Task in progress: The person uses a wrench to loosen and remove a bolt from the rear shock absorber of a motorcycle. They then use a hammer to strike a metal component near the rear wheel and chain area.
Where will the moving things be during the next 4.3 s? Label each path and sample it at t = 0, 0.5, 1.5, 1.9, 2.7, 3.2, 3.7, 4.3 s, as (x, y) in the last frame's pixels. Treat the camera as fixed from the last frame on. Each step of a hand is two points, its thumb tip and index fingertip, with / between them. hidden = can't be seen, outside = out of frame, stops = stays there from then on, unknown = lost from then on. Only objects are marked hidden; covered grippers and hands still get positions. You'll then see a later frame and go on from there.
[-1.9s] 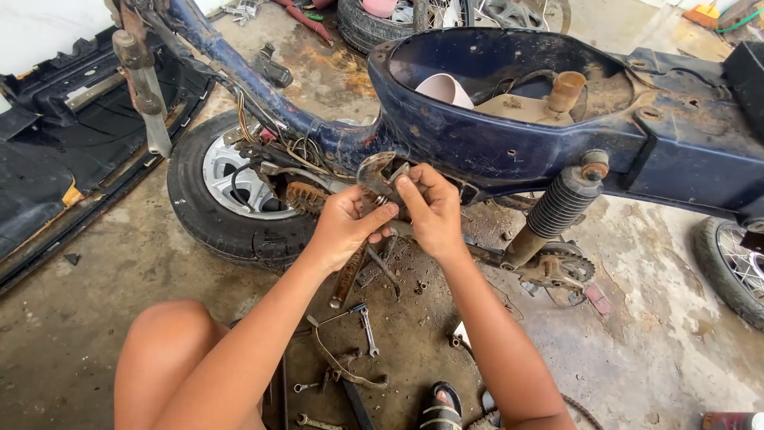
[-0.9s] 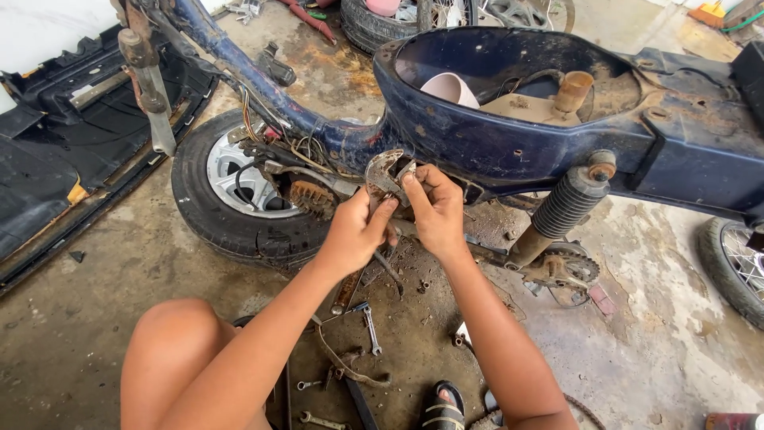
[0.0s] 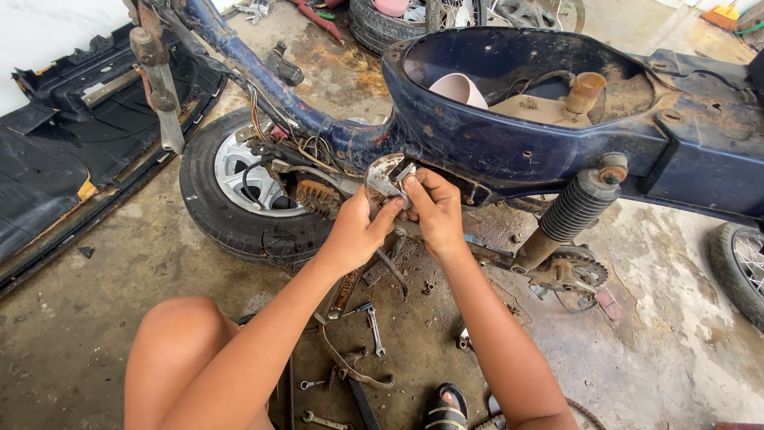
large rusty adjustable wrench: (368, 235) (370, 220) (435, 254) (458, 272) (474, 297) (468, 286) (484, 217) (516, 105)
left hand: (397, 191)/(399, 196) (363, 168)/(375, 175) (404, 197)/(396, 218) (435, 207)/(423, 227) (457, 221)/(453, 231) (458, 220)/(455, 225) (487, 228)/(499, 226) (542, 135)/(513, 119)
right hand: (408, 177)/(407, 196) (373, 181)/(362, 209) (415, 227)/(413, 234) (440, 241)/(437, 254) (453, 250)/(453, 264) (450, 250)/(447, 246) (520, 201)/(509, 201) (598, 227)/(588, 224)

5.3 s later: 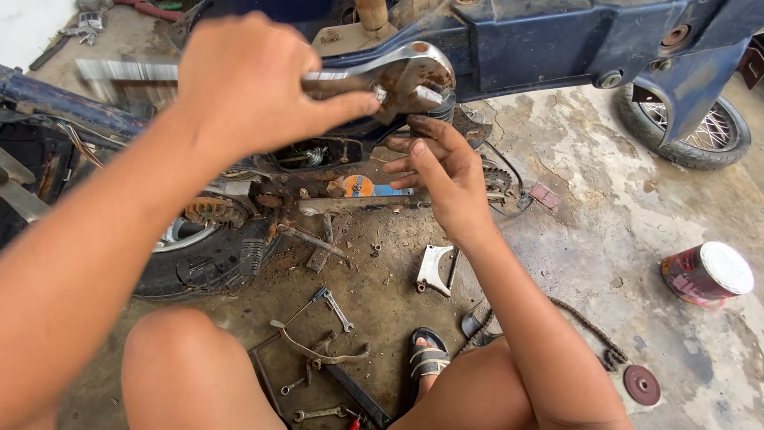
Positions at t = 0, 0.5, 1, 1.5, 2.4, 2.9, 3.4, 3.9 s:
large rusty adjustable wrench: (281, 84) (309, 223) (302, 218) (315, 219) (308, 219) (322, 199) (264, 47) (300, 41)
left hand: (382, 106)/(288, 105) (330, 190)/(344, 207) (333, 188)/(330, 202) (333, 185)/(342, 189) (323, 181)/(328, 165) (337, 175)/(339, 169) (387, 88)/(367, 63) (400, 92)/(365, 53)
right hand: (415, 146)/(406, 126) (350, 186)/(348, 193) (349, 173)/(357, 192) (358, 169)/(367, 188) (341, 167)/(338, 181) (366, 160)/(362, 179) (409, 98)/(386, 91) (413, 93)/(387, 88)

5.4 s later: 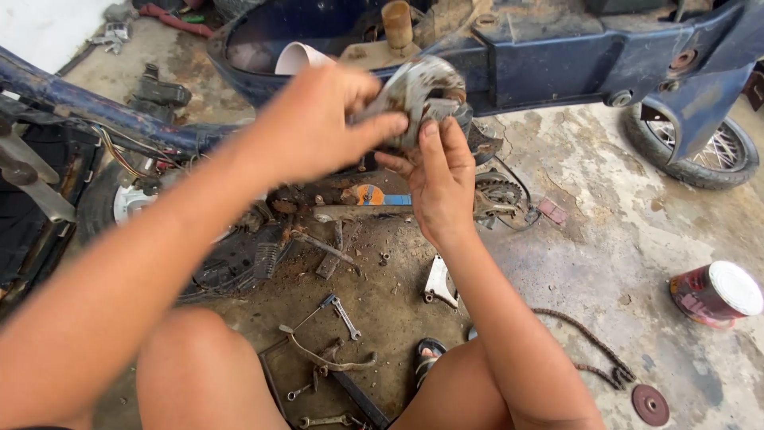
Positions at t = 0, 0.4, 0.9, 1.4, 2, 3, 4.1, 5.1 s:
large rusty adjustable wrench: (352, 119) (331, 210) (325, 210) (298, 80) (331, 61) (348, 137) (537, 179) (362, 159)
left hand: (402, 125)/(372, 142) (344, 175)/(352, 178) (349, 173)/(359, 168) (403, 113)/(387, 93) (416, 107)/(392, 96) (422, 131)/(370, 135) (489, 128)/(541, 138) (25, 40)/(83, 29)
right hand: (428, 132)/(419, 128) (370, 157)/(357, 158) (368, 159)/(361, 169) (427, 118)/(410, 116) (433, 113)/(416, 107) (529, 56)/(494, 62) (628, 210)/(615, 250) (249, 200)/(251, 207)

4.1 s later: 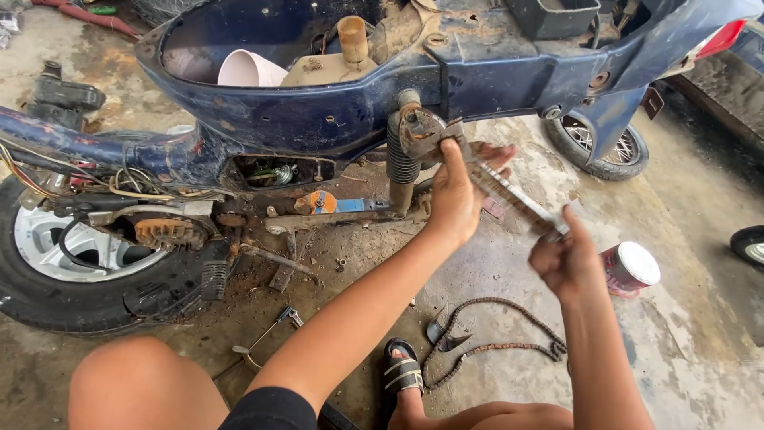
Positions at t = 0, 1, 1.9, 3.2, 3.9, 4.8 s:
large rusty adjustable wrench: (489, 182) (326, 168) (471, 201) (570, 77) (547, 108) (509, 33)
left hand: (447, 136)/(493, 145) outside (475, 174)/(498, 204) (456, 95)/(455, 77) (467, 105)/(456, 89) (428, 85)/(430, 67)
right hand: (565, 205)/(556, 241) (206, 216)/(209, 223) (570, 248)/(536, 228) (745, 1)/(739, 14) (716, 67)/(670, 88) unknown

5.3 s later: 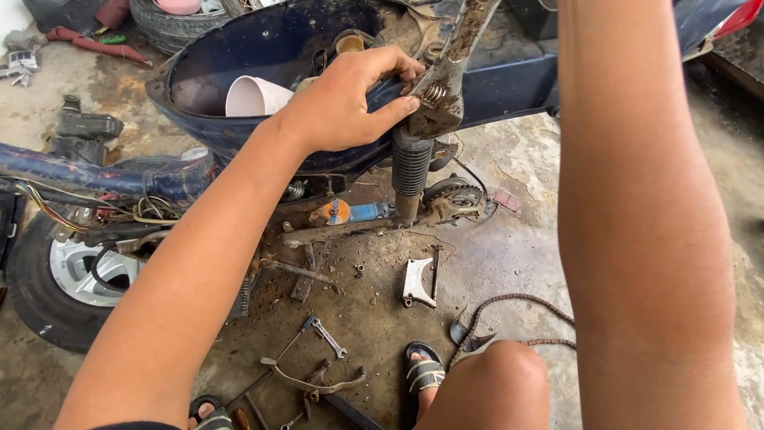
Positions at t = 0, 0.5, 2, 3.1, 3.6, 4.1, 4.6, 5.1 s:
large rusty adjustable wrench: (468, 30) (325, 78) (503, 178) (428, 249) (424, 249) (492, 241) (544, 214) (391, 233)
left hand: (413, 102)/(418, 76) (128, 73)/(155, 57) (359, 148)/(409, 165) (403, 180)/(440, 202) (429, 216)/(445, 235) (463, 200)/(497, 213) (630, 345)/(694, 274) (449, 252)/(428, 247)

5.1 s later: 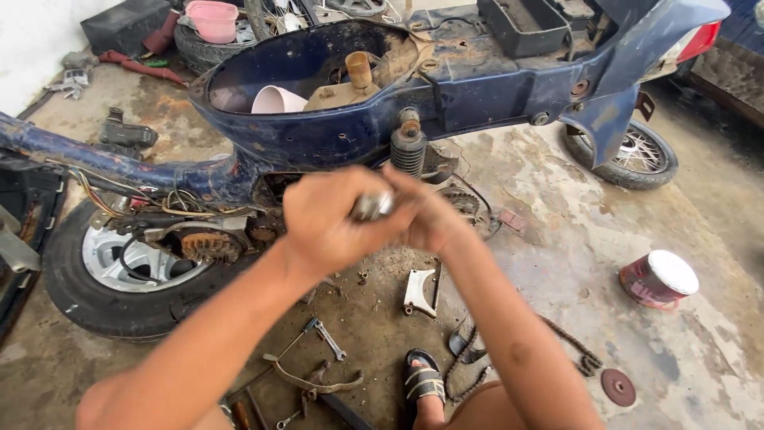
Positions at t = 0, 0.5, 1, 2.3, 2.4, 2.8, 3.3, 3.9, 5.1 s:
large rusty adjustable wrench: (376, 205) (300, 326) (302, 328) (326, 193) (332, 194) (318, 189) (316, 200) (301, 197) (306, 194)
left hand: (413, 208)/(399, 206) (330, 262)/(316, 278) (312, 263)/(302, 285) (366, 110)/(363, 113) (370, 109)/(368, 111) (354, 99)/(354, 103) (351, 108)/(349, 104) (328, 99)/(334, 104) (334, 107)/(336, 110)
right hand: (377, 159)/(360, 191) (403, 124)/(407, 149) (420, 144)/(416, 147) (407, 121)/(410, 139) (405, 136)/(417, 147) (407, 123)/(410, 148) (419, 137)/(422, 148) (410, 132)/(418, 145) (419, 131)/(418, 148)

